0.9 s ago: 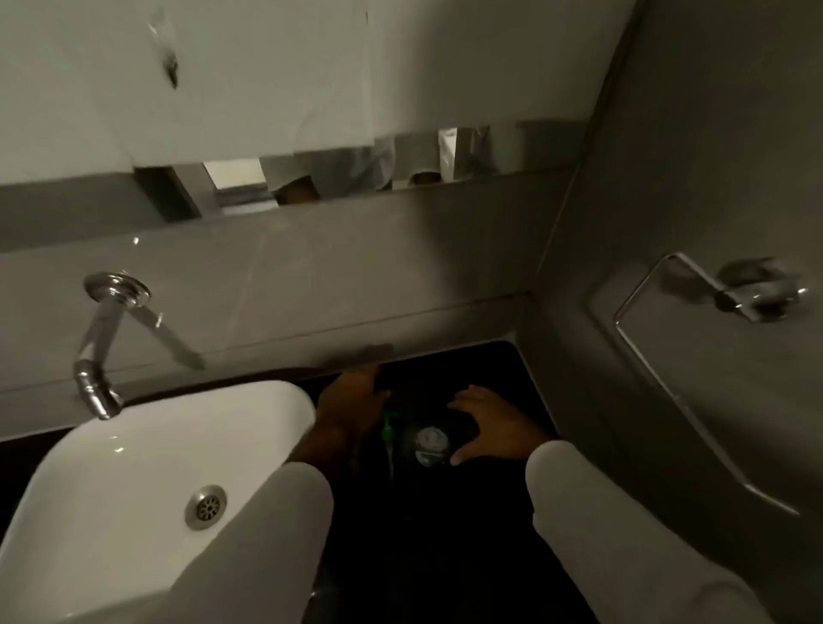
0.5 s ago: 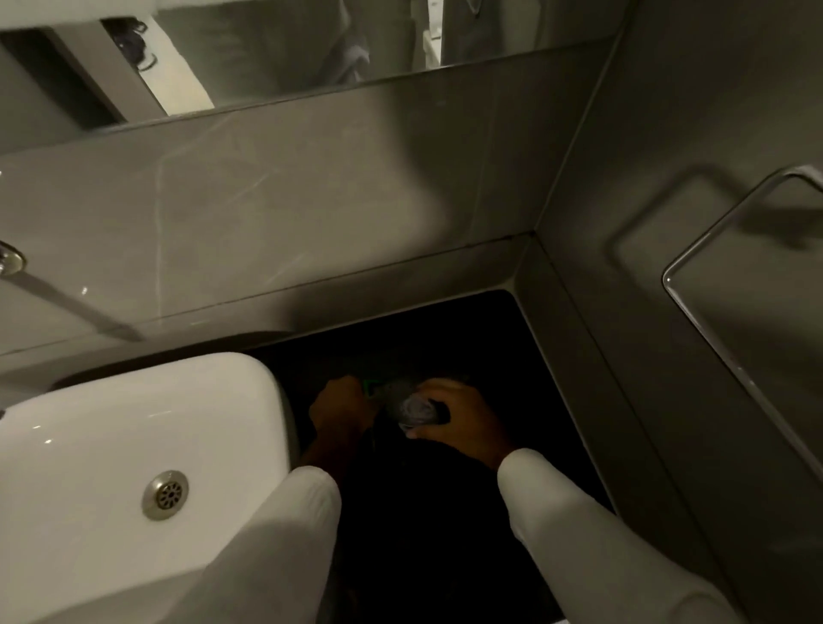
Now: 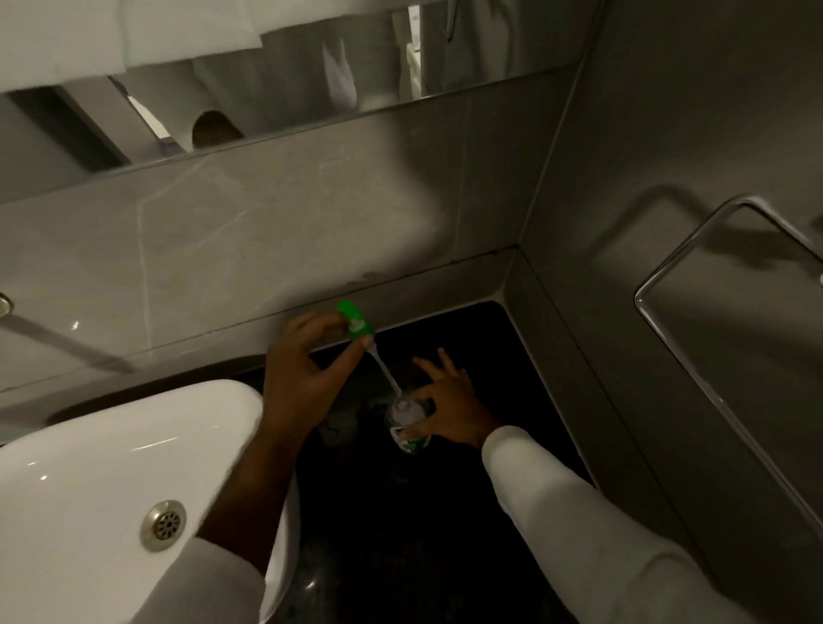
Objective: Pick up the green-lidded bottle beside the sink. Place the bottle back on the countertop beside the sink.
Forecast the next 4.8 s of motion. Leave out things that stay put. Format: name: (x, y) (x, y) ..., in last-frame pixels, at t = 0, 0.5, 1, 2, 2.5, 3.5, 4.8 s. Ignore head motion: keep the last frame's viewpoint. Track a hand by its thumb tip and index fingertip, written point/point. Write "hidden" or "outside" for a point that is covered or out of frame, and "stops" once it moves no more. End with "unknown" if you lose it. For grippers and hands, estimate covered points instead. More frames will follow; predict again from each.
green pump cap with dip tube: (359, 327) (398, 392) (398, 395) (410, 395) (402, 400) (409, 401) hidden
left hand: (368, 344)/(357, 325) (404, 414)/(392, 392) (410, 409)/(404, 396) (411, 415)/(402, 382) (402, 416)/(393, 392) (399, 416)/(406, 394) (410, 394)/(396, 400)
right hand: (400, 433)/(404, 414) (390, 437)/(400, 394) (397, 436)/(402, 399) (400, 434)/(407, 399) (401, 434)/(406, 409) (406, 436)/(409, 407) (401, 442)/(400, 408)

